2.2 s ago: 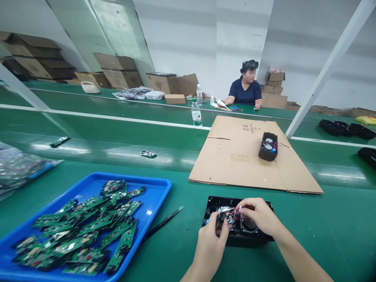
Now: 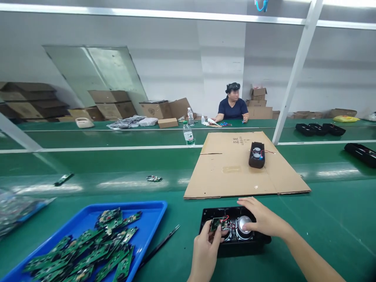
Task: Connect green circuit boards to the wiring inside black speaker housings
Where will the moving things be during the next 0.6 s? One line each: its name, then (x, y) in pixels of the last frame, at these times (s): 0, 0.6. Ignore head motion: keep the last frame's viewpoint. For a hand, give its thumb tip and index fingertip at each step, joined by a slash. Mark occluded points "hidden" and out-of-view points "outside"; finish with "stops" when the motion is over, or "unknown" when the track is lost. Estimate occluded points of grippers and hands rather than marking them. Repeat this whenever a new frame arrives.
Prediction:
right hand: (243, 226)/(236, 204) (243, 260)/(234, 210)

